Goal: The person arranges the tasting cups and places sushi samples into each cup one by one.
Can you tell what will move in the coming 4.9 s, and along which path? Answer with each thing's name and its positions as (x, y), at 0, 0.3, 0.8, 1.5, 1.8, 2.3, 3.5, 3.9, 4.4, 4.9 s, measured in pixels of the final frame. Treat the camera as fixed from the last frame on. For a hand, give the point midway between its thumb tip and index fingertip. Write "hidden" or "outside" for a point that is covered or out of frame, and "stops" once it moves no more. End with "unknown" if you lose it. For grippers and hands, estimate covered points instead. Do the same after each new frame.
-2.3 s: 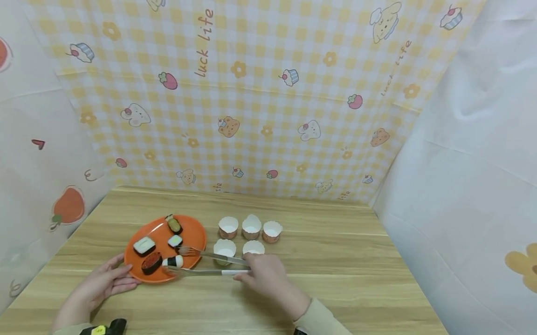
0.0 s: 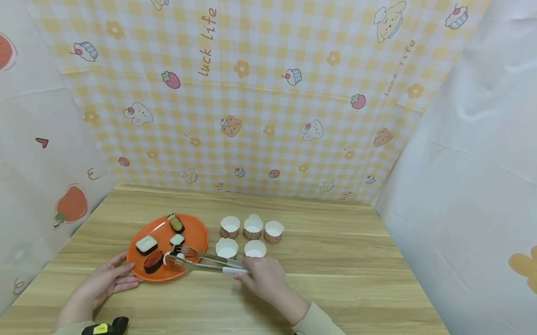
metal serving tongs: (211, 262) (213, 259) (218, 253) (230, 243) (236, 240) (246, 234) (261, 233) stops
white nigiri sushi with black seaweed band: (175, 258) (175, 255) (181, 246) (195, 234) (203, 228) (214, 221) (232, 219) (232, 220) (231, 223) (230, 226)
right hand: (236, 277) (238, 275) (241, 269) (252, 259) (257, 255) (264, 248) (278, 247) stops

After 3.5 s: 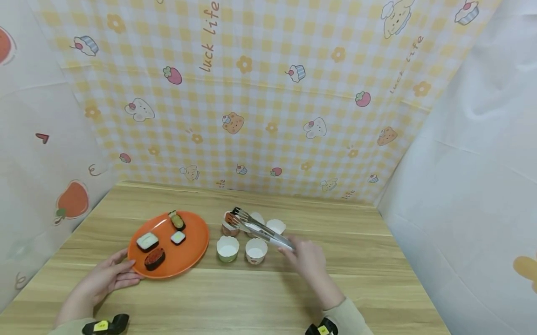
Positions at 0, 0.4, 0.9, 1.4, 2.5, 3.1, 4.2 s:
metal serving tongs: (263, 232) (262, 232) (262, 232) (261, 231) (260, 230) (252, 233) (233, 243)
right hand: (280, 246) (280, 247) (279, 249) (280, 246) (278, 246) (270, 249) (253, 261)

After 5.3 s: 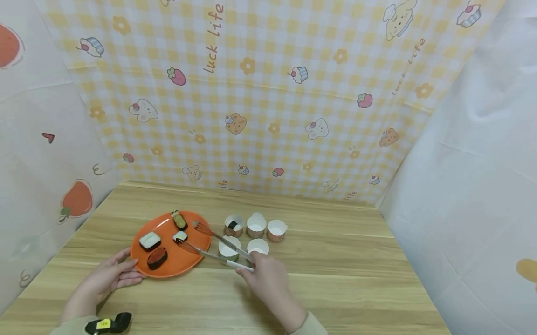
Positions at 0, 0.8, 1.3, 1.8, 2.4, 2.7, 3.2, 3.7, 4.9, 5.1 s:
metal serving tongs: (220, 248) (215, 251) (211, 249) (208, 248) (206, 247) (205, 246) (206, 246) (207, 245) (211, 246) (212, 245)
right hand: (239, 271) (233, 271) (231, 268) (228, 266) (224, 270) (223, 270) (224, 269) (224, 268) (228, 268) (229, 266)

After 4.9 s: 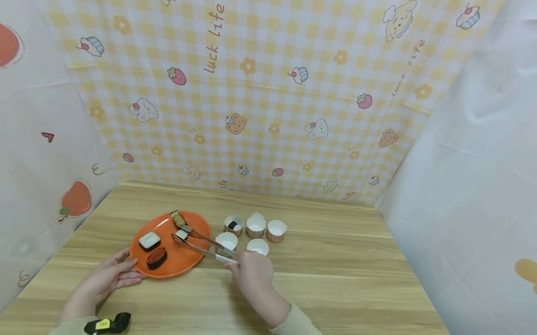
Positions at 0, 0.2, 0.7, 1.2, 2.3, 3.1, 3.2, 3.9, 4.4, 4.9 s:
metal serving tongs: (211, 246) (212, 245) (223, 243) (232, 241) (252, 238) (262, 236) (264, 236) (276, 239) (281, 239) (282, 240)
small square sushi roll: (181, 235) (183, 235) (194, 231) (202, 226) (226, 220) (236, 218) (238, 217) (249, 219) (254, 220) (256, 223)
right hand: (228, 268) (229, 266) (240, 267) (247, 265) (267, 264) (278, 259) (279, 259) (291, 264) (297, 266) (298, 264)

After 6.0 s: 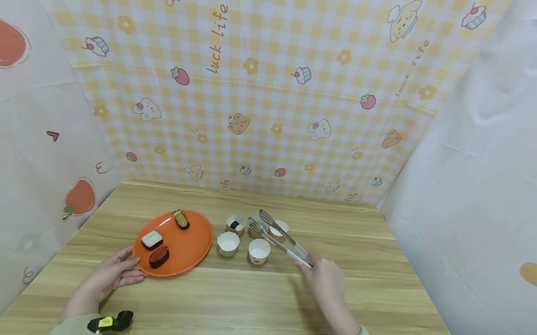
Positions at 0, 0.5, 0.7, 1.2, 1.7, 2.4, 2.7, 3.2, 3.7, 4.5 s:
metal serving tongs: (283, 239) (275, 237) (273, 237) (262, 234) (251, 232) (235, 233) (228, 233) (220, 234) (209, 237) (203, 238)
right hand: (297, 262) (292, 267) (290, 264) (279, 259) (267, 252) (249, 258) (245, 259) (237, 262) (226, 265) (218, 263)

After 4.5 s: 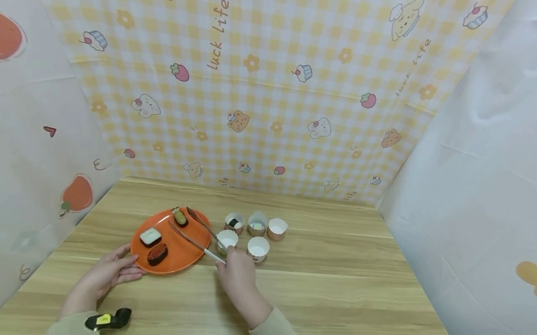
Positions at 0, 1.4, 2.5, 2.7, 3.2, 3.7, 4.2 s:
metal serving tongs: (202, 236) (200, 235) (202, 234) (203, 234) (205, 234) (208, 233) (216, 233)
right hand: (217, 261) (214, 260) (216, 260) (216, 259) (219, 259) (224, 257) (232, 255)

